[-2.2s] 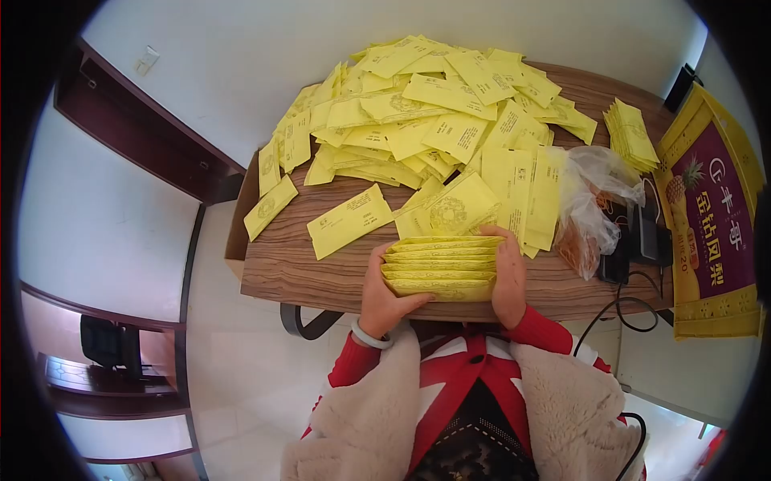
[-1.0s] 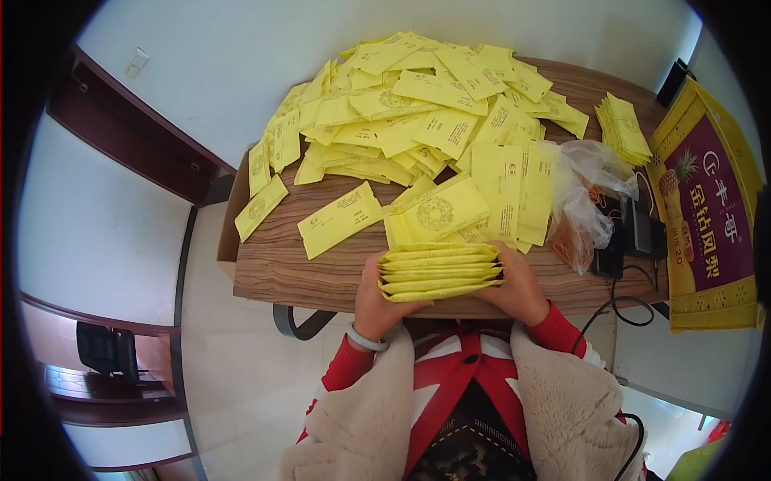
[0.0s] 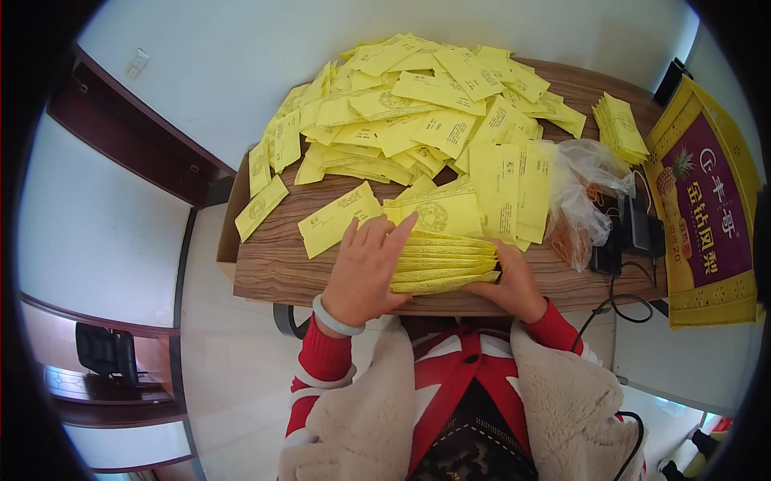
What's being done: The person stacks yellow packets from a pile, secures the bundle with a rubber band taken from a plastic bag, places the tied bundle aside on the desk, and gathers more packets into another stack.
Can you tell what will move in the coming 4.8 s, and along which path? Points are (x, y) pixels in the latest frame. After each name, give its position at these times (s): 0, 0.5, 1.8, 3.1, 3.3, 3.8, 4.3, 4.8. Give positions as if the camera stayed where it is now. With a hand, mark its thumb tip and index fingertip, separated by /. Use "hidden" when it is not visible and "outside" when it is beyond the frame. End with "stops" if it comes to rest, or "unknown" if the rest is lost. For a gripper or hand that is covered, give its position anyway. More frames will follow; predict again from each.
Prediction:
stack of yellow packets: (440, 262) (446, 268) (393, 254) (372, 259) (376, 259) (375, 261) (381, 265) (384, 270)
yellow packet: (434, 215) (434, 215) (417, 213) (409, 217) (405, 216) (399, 251) hidden hidden
left hand: (409, 288)/(411, 219) (431, 275)/(437, 245) (374, 272)/(393, 248) (345, 279)/(359, 253) (353, 281)/(366, 253) (363, 283)/(380, 253) (370, 278)/(376, 261) (353, 286)/(376, 257)
right hand: (473, 285)/(475, 244) (472, 287)/(475, 246) (440, 219)/(451, 205) (432, 210)/(435, 191) (426, 222)/(433, 207) (412, 250)/(413, 242) (416, 252)/(404, 241) (429, 246)/(418, 231)

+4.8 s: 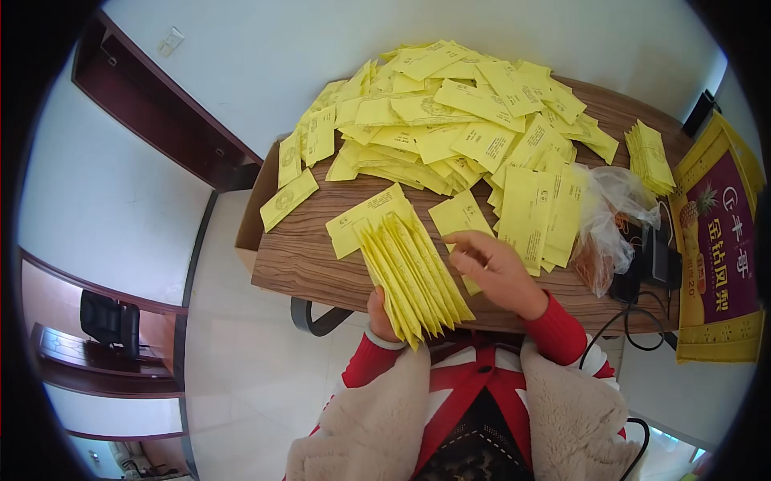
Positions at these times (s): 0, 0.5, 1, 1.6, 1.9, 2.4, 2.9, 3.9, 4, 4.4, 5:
stack of yellow packets: (411, 277) (416, 283) (418, 284) (418, 286) (418, 287) (422, 270) (421, 276) (417, 273) (420, 273) (426, 279) (448, 283)
rubber band: hidden hidden hidden hidden hidden hidden hidden hidden (630, 219) (630, 220) (490, 266)
left hand: (378, 289)/(404, 263) (390, 294)/(407, 267) (391, 295)/(409, 268) (395, 294)/(419, 259) (397, 297)/(422, 262) (393, 291)/(420, 259) (391, 275)/(414, 260) (377, 278)/(400, 258) (378, 275)/(402, 255) (394, 276)/(413, 261) (414, 293)/(435, 265)
right hand: (462, 258)/(452, 242) (441, 282)/(436, 249) (436, 289)/(439, 249) (434, 296)/(441, 250) (430, 300)/(440, 248) (429, 296)/(461, 226) (558, 248)/(560, 240) (631, 218)/(632, 221) (636, 217)/(636, 218) (639, 217)/(633, 216) (498, 269)/(491, 270)

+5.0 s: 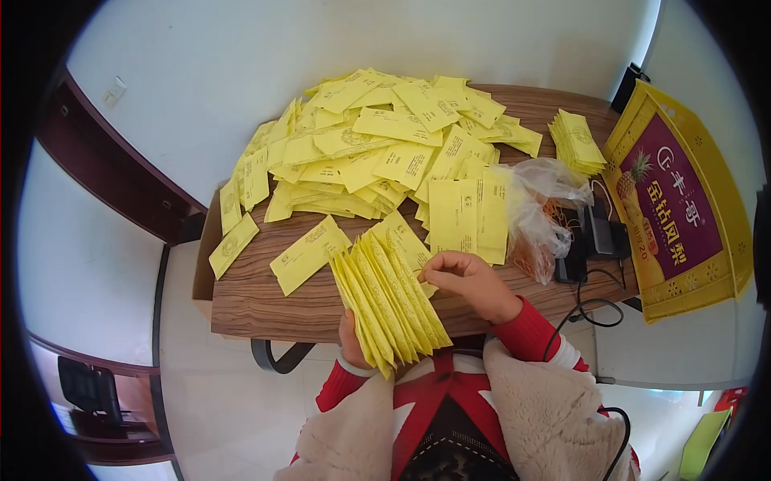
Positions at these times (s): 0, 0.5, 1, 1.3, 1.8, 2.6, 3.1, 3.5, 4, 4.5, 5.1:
stack of yellow packets: (388, 301) (402, 307) (395, 297) (372, 285) (390, 275) (384, 278) (384, 277) (385, 277) (379, 270) (385, 265) (412, 290)
rubber band: (422, 278) (446, 267) (449, 267) (462, 270) hidden hidden hidden hidden (430, 281) (431, 283) (384, 284)
left hand: (357, 315)/(374, 286) (362, 318)/(395, 294) (364, 312)/(388, 288) (380, 311)/(371, 272) (419, 314)/(403, 274) (415, 311)/(395, 264) (424, 310)/(408, 273) (410, 316)/(373, 271) (437, 323)/(452, 314) (433, 315)/(429, 310) (375, 269)/(362, 276)
right hand: (429, 279)/(424, 281) (450, 253)/(437, 252) (447, 261)/(427, 238) (434, 290)/(438, 219) (396, 326)/(410, 224) (391, 324)/(398, 253) (393, 317)/(401, 265) (396, 306)/(408, 269) (412, 281)/(407, 273) (414, 282)/(411, 273) (424, 307)/(426, 260)

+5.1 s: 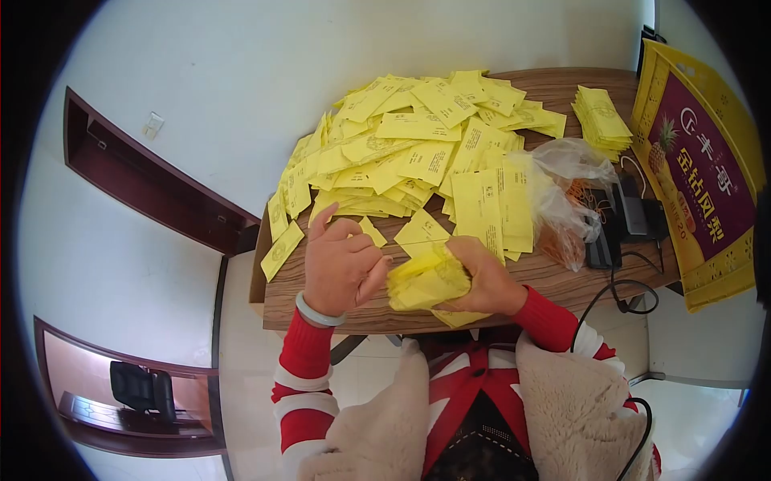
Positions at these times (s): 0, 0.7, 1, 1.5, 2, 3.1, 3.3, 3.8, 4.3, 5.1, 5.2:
stack of yellow packets: (429, 280) (451, 259) (440, 259) (430, 263) (432, 267) (435, 276) (438, 270) (467, 108) (570, 96) (582, 115) (586, 116)
rubber band: (398, 274) (446, 268) (438, 276) (428, 274) (420, 271) (425, 276) (434, 270) (524, 155) (569, 87) (579, 105) (585, 106)
left hand: (388, 261)/(377, 268) (446, 295)/(431, 245) (442, 300)/(430, 246) (423, 297)/(424, 256) (423, 295)/(408, 241) (424, 300)/(418, 254) (418, 298)/(411, 255) (453, 106)/(462, 110) (568, 85)/(575, 97) (581, 110)/(574, 123) (583, 110)/(577, 122)
right hand: (442, 296)/(440, 250) (448, 276)/(453, 231) (450, 259)/(455, 227) (467, 263)/(463, 228) (473, 267)/(486, 215) (450, 298)/(459, 231) (467, 293)/(482, 226) (520, 300)/(514, 280) (528, 294)/(521, 282) stops

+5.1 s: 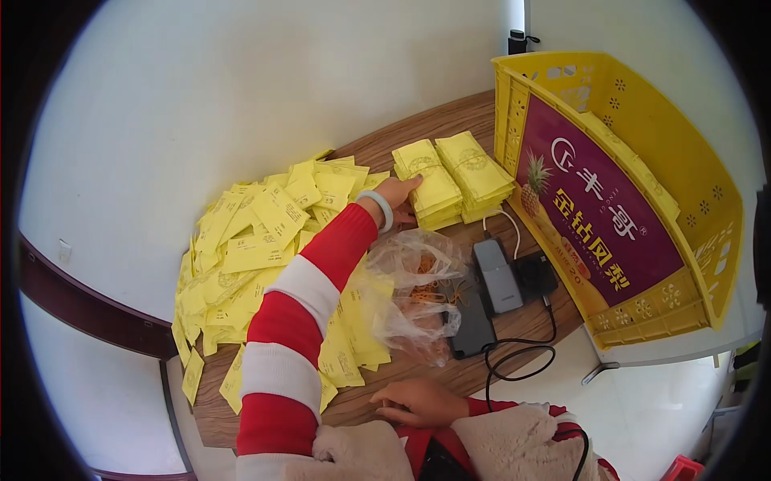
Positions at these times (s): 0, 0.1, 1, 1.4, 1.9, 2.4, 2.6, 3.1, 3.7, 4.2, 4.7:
rubber band: (424, 170) (433, 168) (386, 244) hidden hidden hidden hidden hidden hidden hidden hidden
yellow packet: (234, 379) (234, 379) (234, 379) (234, 379) (234, 379) (234, 379) (234, 379) (242, 382) (244, 415) (247, 421) (232, 442)
yellow packet: (325, 391) (325, 391) (325, 391) (325, 391) (325, 391) (294, 379) (294, 377) (287, 381) (281, 385) (273, 390) (256, 398)
right hand: (386, 412)/(379, 401) (384, 411)/(375, 400) (384, 402)/(377, 392) (372, 404)/(366, 395) (329, 415)/(324, 407) (319, 414)/(308, 401) (322, 414)/(310, 401) (320, 412)/(304, 384) (317, 404)/(305, 369) (319, 398)/(298, 362) (314, 394)/(301, 357)

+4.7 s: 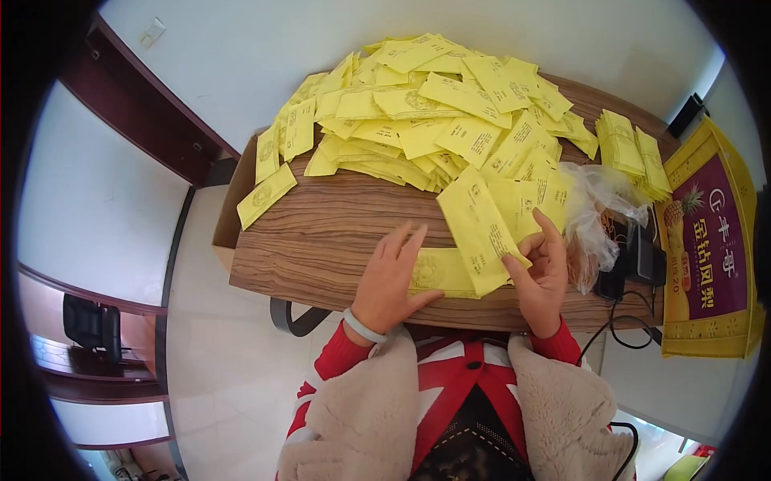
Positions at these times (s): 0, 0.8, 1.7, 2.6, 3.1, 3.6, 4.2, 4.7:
yellow packet: (482, 231) (430, 239) (446, 281) (446, 281) (446, 281) (446, 281) (446, 281) hidden
yellow packet: (518, 207) (518, 207) (514, 231) (444, 259) (425, 252) (422, 262) (431, 292) (425, 266)
left hand: (442, 280)/(439, 235) (387, 245)/(393, 227) (425, 294)/(421, 232) (401, 267)/(395, 225) (383, 266)/(379, 226) (419, 291)/(402, 261) (404, 275)/(402, 256) (376, 258)/(374, 256)
right hand: (510, 260)/(530, 212) (473, 271)/(468, 249) (523, 247)/(541, 215) (477, 267)/(473, 247) (467, 268)/(470, 238) (457, 289)/(446, 263) (462, 300)/(449, 266) (478, 263)/(476, 231)

